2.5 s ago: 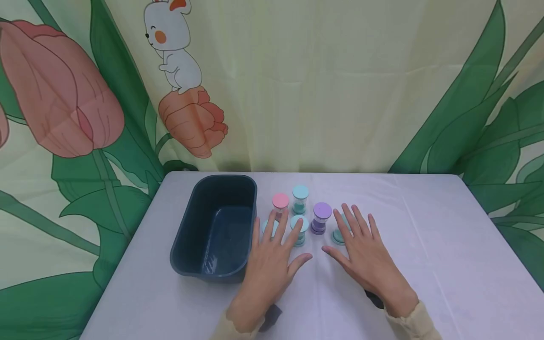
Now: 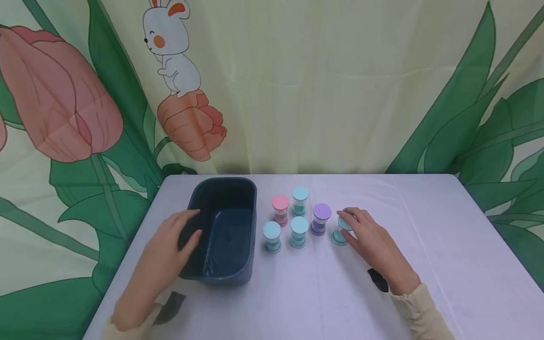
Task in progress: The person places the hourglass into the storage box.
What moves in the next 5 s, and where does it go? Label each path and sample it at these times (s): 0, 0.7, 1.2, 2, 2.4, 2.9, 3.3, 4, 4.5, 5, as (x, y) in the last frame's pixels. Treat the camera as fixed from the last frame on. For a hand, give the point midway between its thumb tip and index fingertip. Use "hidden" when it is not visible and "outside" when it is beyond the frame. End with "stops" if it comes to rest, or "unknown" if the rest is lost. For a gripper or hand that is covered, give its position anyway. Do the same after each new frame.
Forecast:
teal hourglass: (342, 231) (342, 231) (342, 231) (344, 228) (344, 220) (342, 215) (340, 214) (326, 202) (309, 196) (287, 191)
left hand: (202, 223) (190, 217) stops
right hand: (344, 225) (345, 225) (344, 226) (348, 222) (347, 217) (346, 212) (344, 210) (330, 198) (311, 192) (288, 186)

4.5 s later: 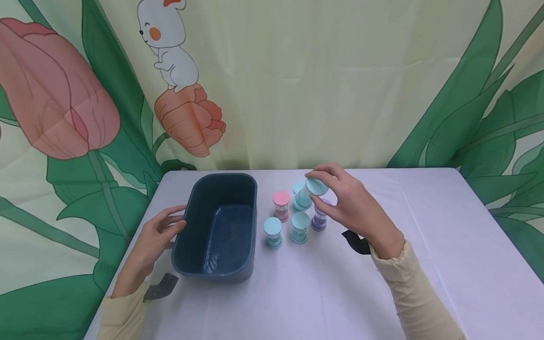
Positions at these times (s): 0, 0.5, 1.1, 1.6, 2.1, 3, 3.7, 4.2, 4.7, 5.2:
teal hourglass: (310, 193) (288, 187) (267, 184) (250, 187) (236, 187) (220, 187) (216, 187) (219, 193) (219, 197) (221, 202)
right hand: (312, 189) (289, 182) (267, 179) (248, 182) (230, 180) (214, 182) (208, 181) (210, 187) (210, 191) (213, 195)

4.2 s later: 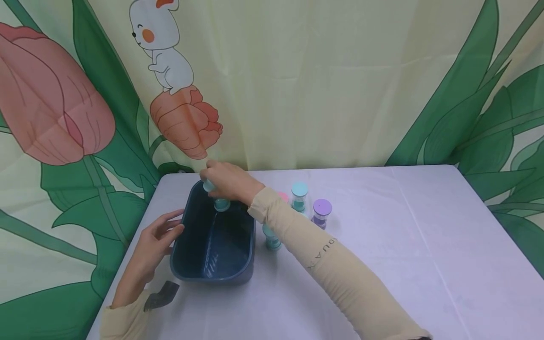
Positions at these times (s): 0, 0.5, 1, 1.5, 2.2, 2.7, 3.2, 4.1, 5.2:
teal hourglass: (217, 195) (217, 200) (219, 204) stops
right hand: (207, 189) (208, 193) (210, 198) (212, 202) (210, 204) (209, 200) (219, 195) (270, 187) (312, 201)

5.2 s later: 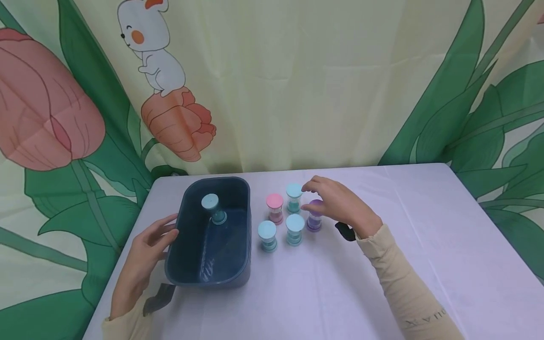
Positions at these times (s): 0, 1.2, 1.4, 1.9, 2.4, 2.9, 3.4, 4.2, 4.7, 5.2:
purple hourglass: (315, 216) (314, 211) (313, 209) (311, 201) (309, 193) (297, 186) (280, 181) (257, 180) (246, 182) (236, 183)
right hand: (307, 202) (313, 207) (312, 204) (311, 197) (310, 189) (299, 182) (281, 176) (256, 176) (244, 178) (234, 179)

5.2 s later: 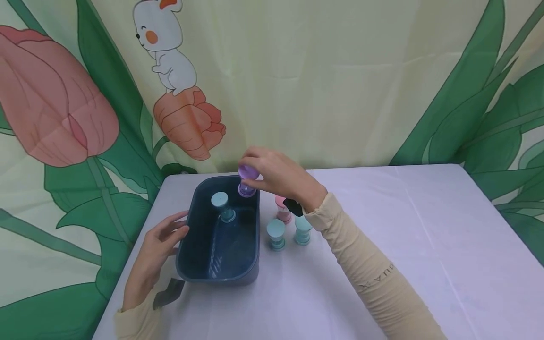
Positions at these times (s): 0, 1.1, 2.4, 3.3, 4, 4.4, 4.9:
purple hourglass: (247, 180) (242, 193) (242, 204) stops
right hand: (244, 177) (234, 188) (236, 201) (236, 203) (241, 197) (251, 193) (272, 187)

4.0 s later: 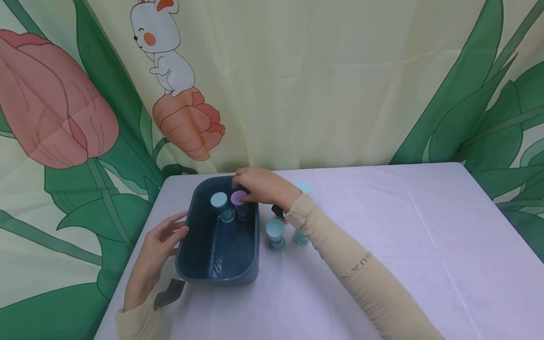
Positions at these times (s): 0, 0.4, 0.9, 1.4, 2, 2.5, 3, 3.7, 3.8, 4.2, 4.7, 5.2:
teal hourglass: (303, 193) (303, 193) (303, 193) (303, 193) (303, 193) (302, 195) (300, 197) (297, 187) (297, 187) (294, 181) (288, 178) (275, 178)
right hand: (240, 197) (249, 193) (270, 187) (289, 188) (301, 193) (301, 194) (301, 193) (296, 183) (296, 182) (294, 178) (288, 172) (277, 173)

